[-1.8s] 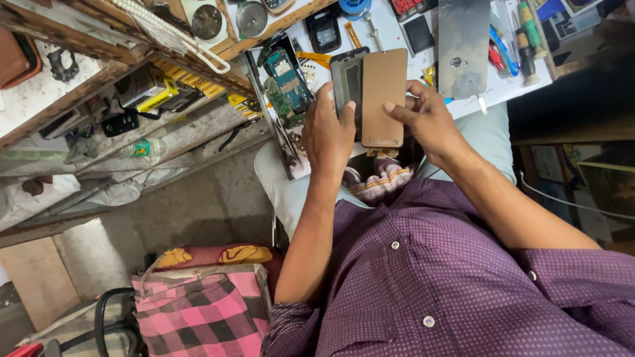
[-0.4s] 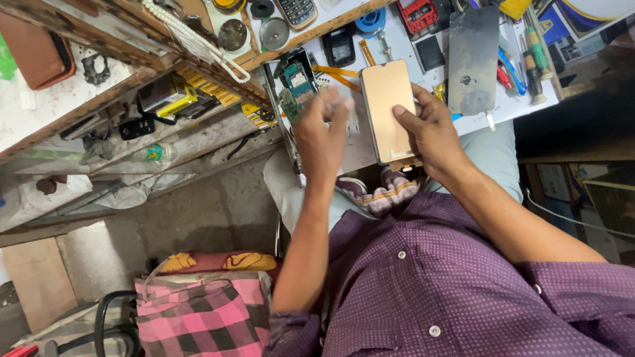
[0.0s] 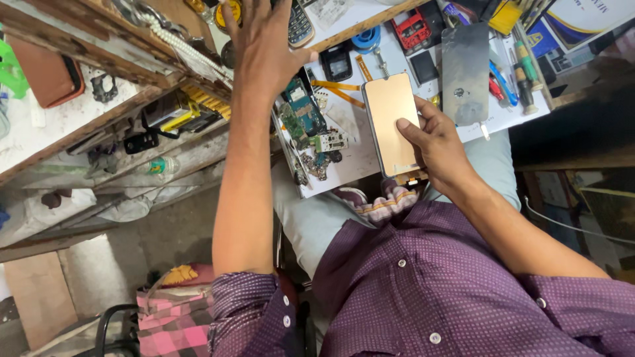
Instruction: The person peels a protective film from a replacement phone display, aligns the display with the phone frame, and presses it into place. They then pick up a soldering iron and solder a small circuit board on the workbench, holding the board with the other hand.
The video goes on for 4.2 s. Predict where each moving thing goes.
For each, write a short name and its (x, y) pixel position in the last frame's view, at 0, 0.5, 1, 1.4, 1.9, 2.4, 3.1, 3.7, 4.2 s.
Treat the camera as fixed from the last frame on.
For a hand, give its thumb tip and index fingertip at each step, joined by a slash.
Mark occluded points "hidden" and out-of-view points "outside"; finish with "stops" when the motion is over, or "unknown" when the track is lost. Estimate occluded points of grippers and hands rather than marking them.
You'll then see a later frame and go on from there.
tan phone display panel: (394, 125) (393, 127) (376, 111) (341, 81) (336, 78) (337, 76) (361, 54) (376, 42) (410, 31)
black phone frame: (372, 131) (370, 134) (356, 123) hidden hidden hidden hidden hidden hidden
left hand: (316, 56)/outside (308, 30)/(289, 4) (316, 103)/(308, 88) (347, 124)/(346, 108) (338, 117)/(337, 103) (336, 114)/(332, 99) (353, 89)/(352, 74) (367, 66)/(364, 51) (403, 50)/(391, 32)
right hand: (399, 121)/(397, 98) (402, 123)/(396, 99) (386, 115)/(388, 87) (349, 74)/(353, 50) (354, 73)/(346, 56) (385, 81)/(376, 71) (467, 133)/(459, 124) (471, 143)/(463, 134) (479, 139)/(482, 128)

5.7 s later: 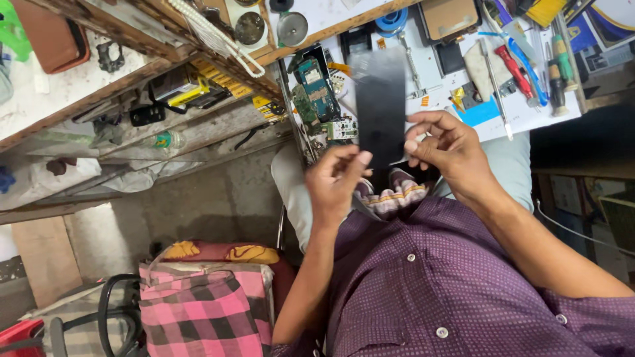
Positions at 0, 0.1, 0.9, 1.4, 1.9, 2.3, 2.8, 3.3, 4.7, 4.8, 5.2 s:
dark grey protective film: (380, 109) (346, 90) (270, 63) hidden hidden hidden hidden hidden hidden hidden hidden
small green and white circuit board: (340, 129) (340, 129) (340, 129) (340, 129) (340, 129) (340, 129) (340, 129) (332, 131) (395, 131) stops
left hand: (365, 154)/(360, 147) (333, 144)/(326, 140) (271, 123)/(264, 131) (208, 20)/(205, 25) outside (207, 14)/(203, 22) (279, 74)/(269, 72) (300, 158)/(298, 153) (377, 140)/(374, 138) (377, 143)/(375, 141) (373, 146)/(372, 137)
right hand: (412, 147)/(411, 124) (416, 141)/(411, 122) (419, 143)/(411, 136) (426, 143)/(419, 134) (427, 146)/(419, 137) (459, 137)/(453, 126) (440, 142)/(439, 136) (360, 143)/(349, 129) unknown

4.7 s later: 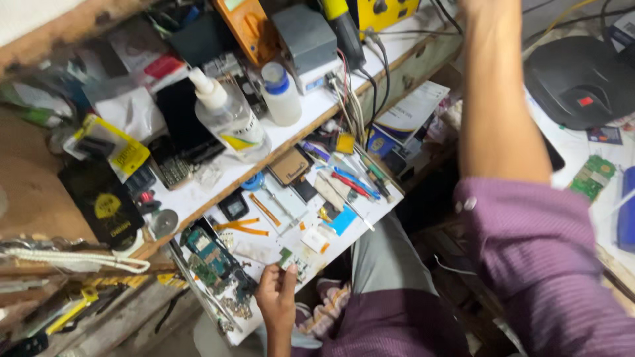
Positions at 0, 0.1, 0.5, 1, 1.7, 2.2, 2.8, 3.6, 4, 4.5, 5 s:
small green and white circuit board: (292, 263) (296, 264) (295, 268) (296, 259) (306, 251) (306, 252) (306, 250) (307, 250) (305, 252) (300, 252) (298, 253)
yellow soldering iron: hidden hidden hidden outside (409, 118) (271, 192) (202, 181) (191, 200) (343, 134) (432, 160) (413, 172)
left hand: (292, 267)/(290, 266) (294, 270)/(292, 267) (294, 272)/(290, 264) (295, 264)/(294, 260) (310, 253)/(306, 253) (312, 250)/(310, 247) (314, 250)/(312, 247) (314, 249)/(312, 247) (313, 252)/(312, 248) (305, 253)/(304, 249) (302, 257)/(300, 251)

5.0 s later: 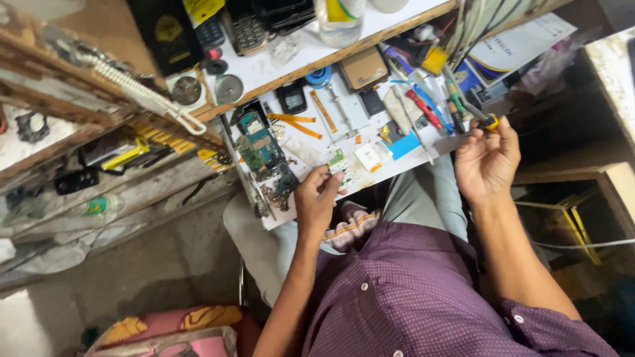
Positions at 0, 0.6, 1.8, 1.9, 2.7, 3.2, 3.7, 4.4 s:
yellow soldering iron: (488, 121) (493, 128) (441, 203) (439, 203) (434, 202) stops
right hand: (505, 120)/(493, 118) (507, 123)/(491, 123) (407, 193)/(418, 186) (406, 193)/(416, 186) (402, 192)/(413, 185) stops

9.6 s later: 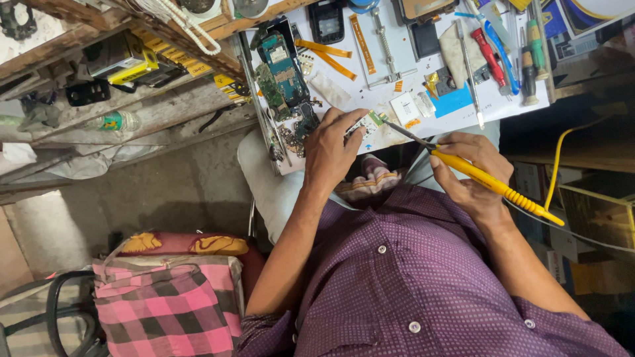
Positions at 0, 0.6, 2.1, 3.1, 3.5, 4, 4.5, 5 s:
small green and white circuit board: (366, 125) (366, 125) (353, 127) (365, 130) (373, 132) stops
yellow soldering iron: (467, 169) (466, 171) (492, 167) (547, 157) (560, 154) (573, 151) (592, 152) (591, 151)
left hand: (362, 130)/(364, 111) (362, 130)/(365, 110) (353, 134)/(343, 121) (357, 125)/(363, 112) (362, 130)/(364, 119) (408, 94)/(404, 90) (419, 79)/(413, 84) (419, 78)/(415, 79)
right hand: (432, 154)/(446, 146) (433, 157)/(445, 149) (447, 155)/(468, 143) (503, 136)/(529, 133) (520, 134)/(546, 131) (536, 133)/(560, 130) (557, 130)/(581, 132) (556, 133)/(580, 130)

